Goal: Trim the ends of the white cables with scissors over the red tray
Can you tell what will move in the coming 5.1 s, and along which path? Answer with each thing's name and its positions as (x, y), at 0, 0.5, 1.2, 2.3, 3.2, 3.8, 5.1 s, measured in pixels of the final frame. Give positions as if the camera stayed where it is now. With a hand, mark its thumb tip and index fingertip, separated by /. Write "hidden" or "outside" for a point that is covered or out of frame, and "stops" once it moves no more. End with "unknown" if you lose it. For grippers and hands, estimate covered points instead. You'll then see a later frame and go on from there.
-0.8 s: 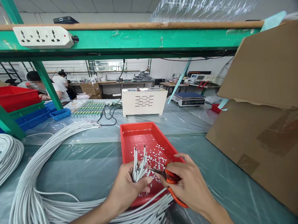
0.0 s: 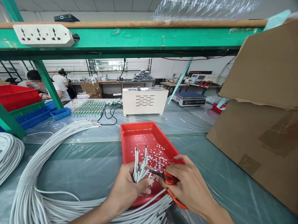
orange-handled scissors: (168, 179) (170, 180) (174, 184) (175, 174) (169, 180) (168, 182) (166, 183)
bunch of white cables: (140, 170) (139, 170) (141, 171) (137, 162) (140, 164) (138, 168) (137, 170)
left hand: (155, 180)/(154, 176) (157, 178)/(153, 175) (160, 184)/(157, 185) (150, 166)/(148, 166) (154, 171)/(151, 172) (154, 174)/(149, 176) (150, 171)/(148, 175)
right hand: (164, 175)/(175, 185) (164, 175)/(178, 186) (158, 181)/(158, 186) (165, 171)/(181, 181) (164, 176)/(179, 185) (165, 180)/(178, 190) (161, 179)/(176, 191)

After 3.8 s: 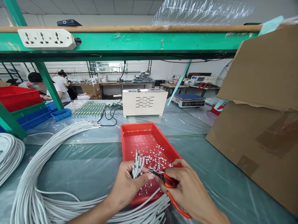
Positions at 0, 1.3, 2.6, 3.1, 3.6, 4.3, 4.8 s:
orange-handled scissors: (168, 182) (166, 183) (173, 179) (173, 177) (174, 178) (163, 180) (170, 178)
bunch of white cables: (138, 168) (137, 170) (143, 176) (142, 174) (142, 169) (135, 162) (140, 172)
left hand: (153, 174)/(148, 176) (150, 171)/(148, 176) (150, 173)/(150, 178) (154, 173)/(154, 179) (155, 172)/(158, 183) (145, 160)/(142, 166) (152, 178)/(150, 186)
right hand: (164, 180)/(177, 190) (160, 179)/(175, 191) (153, 177)/(153, 172) (154, 175)/(156, 173) (159, 166)/(158, 167) (152, 174)/(147, 169) unknown

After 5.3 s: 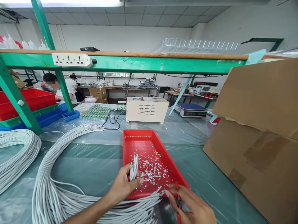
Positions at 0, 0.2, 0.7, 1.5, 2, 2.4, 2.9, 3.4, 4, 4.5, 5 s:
orange-handled scissors: (167, 178) (169, 178) (153, 176) (152, 178) (153, 180) (152, 181) (151, 181) (150, 178) (150, 176) (155, 174) (153, 176)
bunch of white cables: (134, 169) (132, 165) (128, 161) (131, 165) (130, 166) (129, 166) (128, 167) (131, 173) (134, 176) (132, 171) (129, 164)
left hand: (145, 177)/(139, 178) (144, 171)/(136, 172) (139, 165)/(137, 168) (141, 171)/(138, 173) (141, 171)/(138, 174) (141, 173)/(137, 174) (137, 171)/(137, 174) (137, 171)/(140, 175) (138, 173)/(139, 179) (141, 172)/(140, 176) (138, 165)/(139, 177)

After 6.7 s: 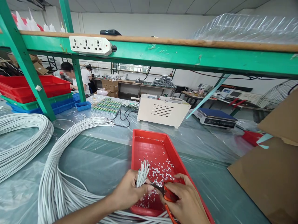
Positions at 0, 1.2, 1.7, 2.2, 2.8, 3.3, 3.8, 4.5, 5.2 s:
orange-handled scissors: (166, 194) hidden hidden hidden (171, 196) (168, 195) (174, 179) (171, 180) (166, 188)
bunch of white cables: (142, 176) hidden hidden (147, 190) (144, 181) (144, 185) (140, 173) (140, 169) (137, 169)

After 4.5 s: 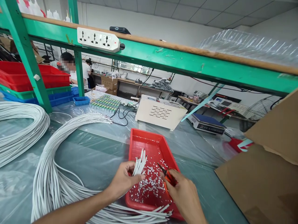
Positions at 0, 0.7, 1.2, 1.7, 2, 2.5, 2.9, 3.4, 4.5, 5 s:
orange-handled scissors: (167, 177) (162, 184) (160, 188) (160, 189) (160, 191) (160, 190) (161, 192) (161, 192) (160, 184) (161, 185)
bunch of white cables: (139, 166) (136, 165) (137, 166) (139, 169) (138, 170) (139, 172) (138, 172) (138, 169) (140, 173) (138, 170)
left hand: (148, 177)/(146, 175) (149, 176)/(149, 183) (148, 177)/(148, 182) (151, 182)/(149, 188) (150, 184)/(150, 187) (149, 182)/(147, 188) (149, 185)/(148, 187) (148, 178)/(148, 184) (145, 180)/(146, 185) (146, 178)/(146, 181)
right hand: (163, 175)/(166, 182) (151, 176)/(153, 176) (153, 183)/(165, 194) (152, 184)/(166, 196) (151, 186)/(167, 198) (155, 185)/(164, 196) (152, 188)/(165, 201) (151, 186)/(159, 195) (147, 180)/(149, 180) (146, 180)/(147, 177)

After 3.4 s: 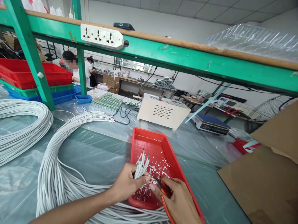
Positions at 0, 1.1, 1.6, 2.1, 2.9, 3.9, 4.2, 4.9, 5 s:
orange-handled scissors: (163, 191) (163, 183) (164, 184) (162, 184) (164, 185) (164, 193) (165, 177) (171, 183) (173, 182)
bunch of white cables: (141, 168) (142, 171) (141, 169) (142, 173) (142, 178) (138, 165) (142, 167) (148, 172) (144, 168)
left hand: (151, 177)/(150, 183) (148, 179)/(149, 183) (148, 177)/(148, 180) (148, 178)/(148, 185) (150, 181)/(150, 188) (151, 173)/(150, 179) (153, 178)/(152, 174) (155, 179)/(153, 189) (152, 172)/(152, 181)
right hand: (153, 185)/(161, 194) (149, 179)/(151, 179) (149, 179)/(150, 176) (150, 176)/(152, 180) (153, 180)/(153, 184) (152, 183)/(153, 186) (160, 176)/(163, 181) (158, 173)/(158, 174) (160, 176)/(162, 177)

